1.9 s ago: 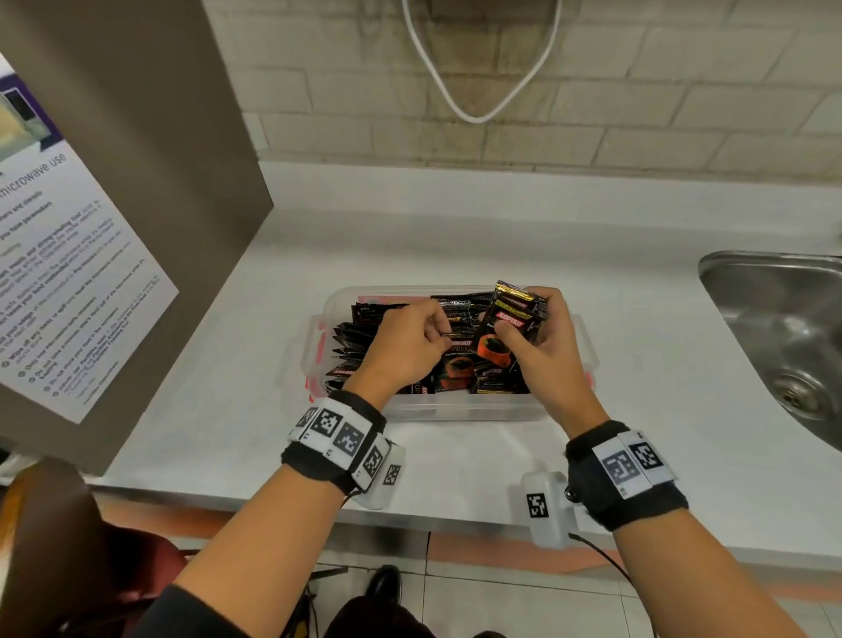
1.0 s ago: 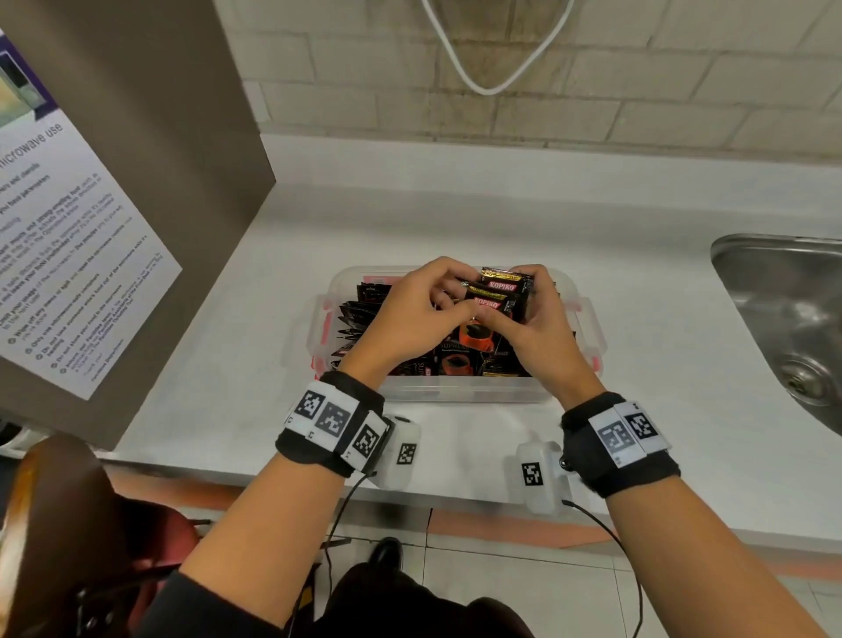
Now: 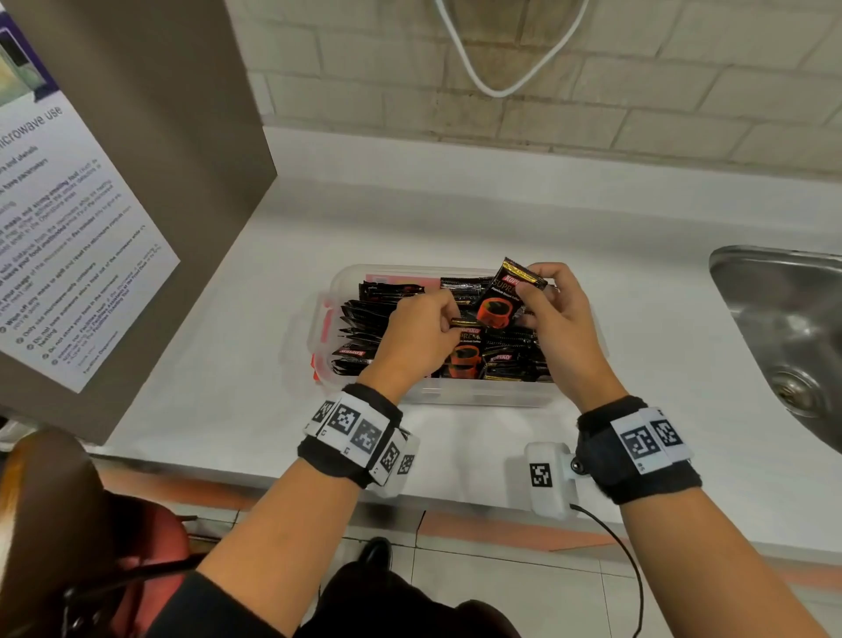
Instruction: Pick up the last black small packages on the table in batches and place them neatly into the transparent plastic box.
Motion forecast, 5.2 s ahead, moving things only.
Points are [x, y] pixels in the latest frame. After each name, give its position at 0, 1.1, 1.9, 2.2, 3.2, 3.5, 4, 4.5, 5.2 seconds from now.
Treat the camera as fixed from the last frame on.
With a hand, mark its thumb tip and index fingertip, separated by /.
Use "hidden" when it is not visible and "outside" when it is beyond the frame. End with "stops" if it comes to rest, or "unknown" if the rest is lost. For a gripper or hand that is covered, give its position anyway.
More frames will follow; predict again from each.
bunch of black coffee sachets: [505, 295] [464, 332] hidden hidden hidden hidden hidden hidden hidden
bunch of black coffee sachets: [389, 291] [389, 291] [389, 291] [389, 291] [398, 289] [395, 290] [399, 289] [402, 292] [410, 294]
left hand: [456, 331]/[458, 323] [460, 345]/[457, 322] [454, 352]/[449, 315] [424, 328]/[430, 318] [364, 326]/[394, 301] [370, 323]/[387, 303] [381, 278]/[399, 267] [393, 305]/[400, 287] [400, 305]/[395, 299]
right hand: [522, 282]/[524, 275] [477, 332]/[473, 323] [453, 365]/[460, 283] [447, 369]/[444, 280] [418, 336]/[412, 298] [407, 323]/[408, 304] [413, 326]/[414, 304] stops

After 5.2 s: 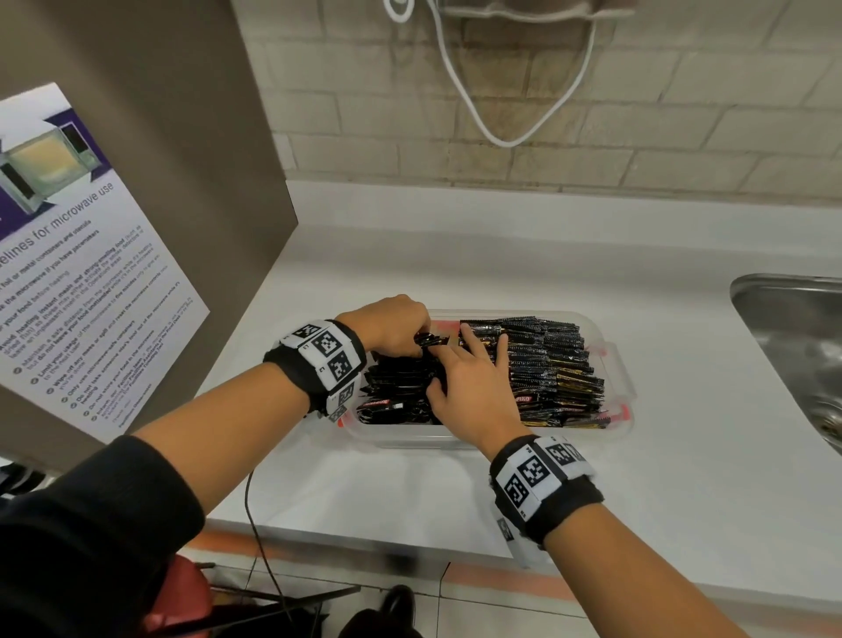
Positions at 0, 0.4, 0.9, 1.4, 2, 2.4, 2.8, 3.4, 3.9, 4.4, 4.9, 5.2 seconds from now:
bunch of black coffee sachets: [433, 341] [426, 339] [427, 273] [512, 303] [552, 308] [590, 327] [582, 336] [561, 343] [546, 337] [563, 342] stops
black coffee sachet: hidden hidden hidden hidden hidden [489, 347] [495, 374] hidden hidden hidden hidden hidden
black coffee sachet: hidden hidden hidden hidden hidden hidden hidden hidden hidden [480, 356] [486, 392] hidden
left hand: [421, 350]/[416, 343] [407, 338]/[405, 335] [421, 274]/[426, 264] [498, 294]/[510, 280] [530, 306]/[531, 241] [480, 339]/[496, 312] [482, 378]/[497, 361] [480, 395]/[483, 372] [528, 319]/[519, 289] [472, 351]/[471, 329] [475, 393]/[476, 371] [481, 378]/[482, 377]
right hand: [435, 376]/[430, 346] [438, 378]/[429, 345] [440, 334]/[460, 283] [507, 308]/[515, 272] [555, 309]/[556, 275] [590, 327]/[590, 303] [586, 335]/[586, 311] [560, 338]/[564, 312] [539, 339]/[546, 302] [559, 331]/[568, 301] [563, 338]/[569, 306] [562, 339]/[568, 308]

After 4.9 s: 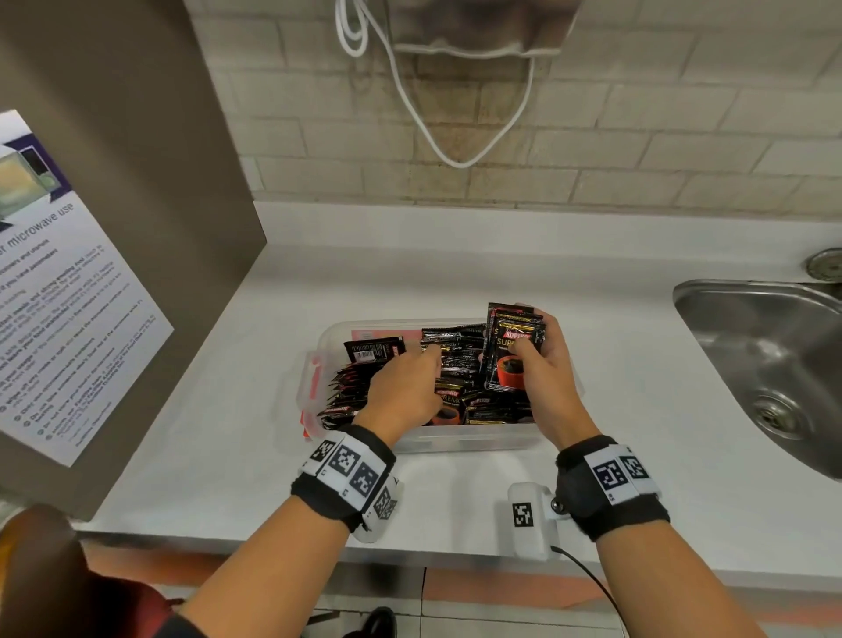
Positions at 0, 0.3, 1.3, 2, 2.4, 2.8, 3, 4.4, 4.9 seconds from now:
bunch of black coffee sachets: [512, 347] [513, 347] [511, 341] [480, 343] [498, 341] [487, 336] [489, 329] [495, 340] [500, 334]
black coffee sachet: hidden hidden hidden hidden [455, 324] [445, 349] [445, 358] hidden hidden
left hand: [436, 396]/[436, 375] [441, 382]/[441, 380] [430, 391]/[435, 390] [458, 315]/[465, 294] [449, 311]/[450, 289] [455, 349]/[459, 327] [450, 354]/[458, 327] [450, 407]/[440, 364] [432, 321]/[432, 301]
right hand: [515, 341]/[518, 310] [514, 341]/[518, 312] [513, 334]/[517, 305] [479, 336]/[474, 296] [494, 330]/[491, 314] [481, 330]/[480, 305] [483, 324]/[483, 299] [493, 330]/[498, 309] [496, 327]/[496, 309]

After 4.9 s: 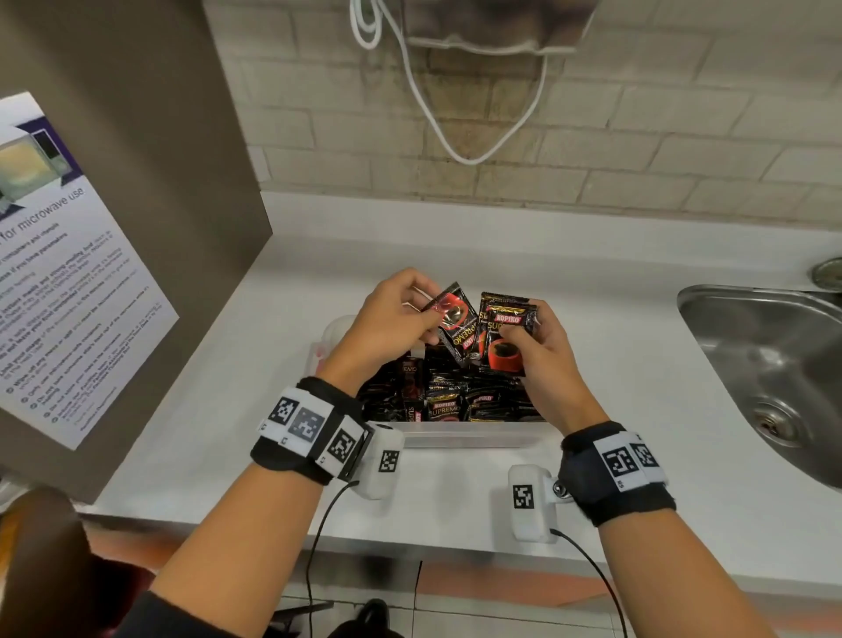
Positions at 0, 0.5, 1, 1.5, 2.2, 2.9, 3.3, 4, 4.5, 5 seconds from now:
bunch of black coffee sachets: [505, 333] [496, 331] [514, 331] [512, 354] [539, 343] [543, 345] [526, 345] [498, 354] [490, 362] [473, 369]
black coffee sachet: [455, 322] [456, 346] [447, 383] [455, 394] hidden hidden hidden hidden hidden hidden
black coffee sachet: hidden hidden hidden hidden hidden hidden hidden [457, 356] [452, 387] hidden
left hand: [438, 318]/[439, 298] [465, 345]/[466, 330] [448, 370]/[456, 352] [440, 391]/[446, 373] [483, 414]/[452, 425] [481, 410]/[464, 423] [481, 405]/[478, 406] [448, 332]/[453, 323] [440, 391]/[445, 388] [441, 398]/[439, 388]
right hand: [501, 326]/[502, 308] [492, 330]/[490, 299] [511, 327]/[518, 297] [508, 353]/[516, 330] [536, 335]/[547, 314] [539, 334]/[548, 317] [524, 335]/[530, 317] [495, 343]/[494, 324] [495, 344]/[497, 334] [487, 354]/[489, 346]

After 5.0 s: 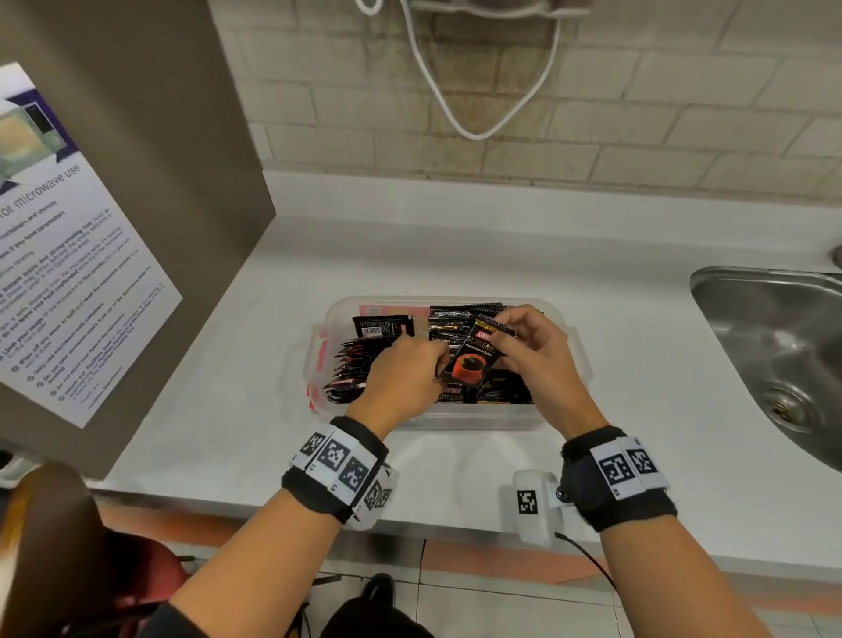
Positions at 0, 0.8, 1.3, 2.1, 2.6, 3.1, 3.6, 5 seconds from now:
bunch of black coffee sachets: [476, 351] [471, 321] [468, 328] hidden hidden hidden hidden hidden
left hand: [445, 380]/[442, 370] [456, 319]/[456, 312] [460, 338]/[451, 311] [440, 388]/[439, 384] [458, 384]/[455, 328] [454, 351]/[446, 322] [427, 298]/[451, 309] [450, 307]/[455, 311]
right hand: [492, 335]/[493, 327] [490, 334]/[499, 316] [500, 326]/[499, 310] [468, 384]/[469, 351] [471, 398]/[467, 335] [462, 384]/[458, 319] [459, 380]/[460, 319] [457, 376]/[462, 316]

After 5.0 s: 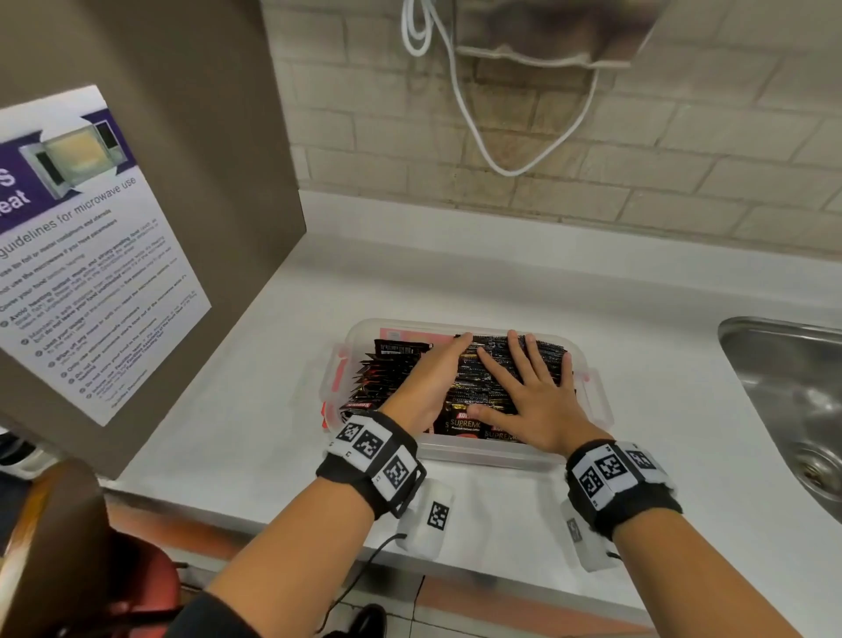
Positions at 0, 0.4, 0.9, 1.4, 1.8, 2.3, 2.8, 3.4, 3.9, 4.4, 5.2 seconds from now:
black coffee sachet: hidden [418, 356] [416, 357] [418, 359] [412, 361] [450, 383] [461, 412] hidden hidden hidden hidden
black sachet with barcode: [401, 350] [401, 350] [401, 350] [401, 350] [401, 350] [401, 350] [401, 350] [401, 350] [401, 350] [411, 355] [413, 337]
left hand: [471, 339]/[475, 342] [403, 335]/[421, 326] [390, 364]/[405, 348] [388, 378]/[392, 378] [401, 388]/[414, 341] [454, 377]/[454, 371] [458, 419]/[454, 396] [464, 418]/[463, 412] [468, 431]/[457, 398] [370, 357]/[401, 351] [403, 333]/[417, 327]
right hand: [473, 409]/[482, 348] [473, 411]/[481, 349] [472, 408]/[481, 348] [472, 409]/[479, 348] [473, 410]/[480, 349] [474, 409]/[481, 348] [479, 398]/[480, 348] [483, 395]/[481, 349] [474, 413]/[481, 349] stops

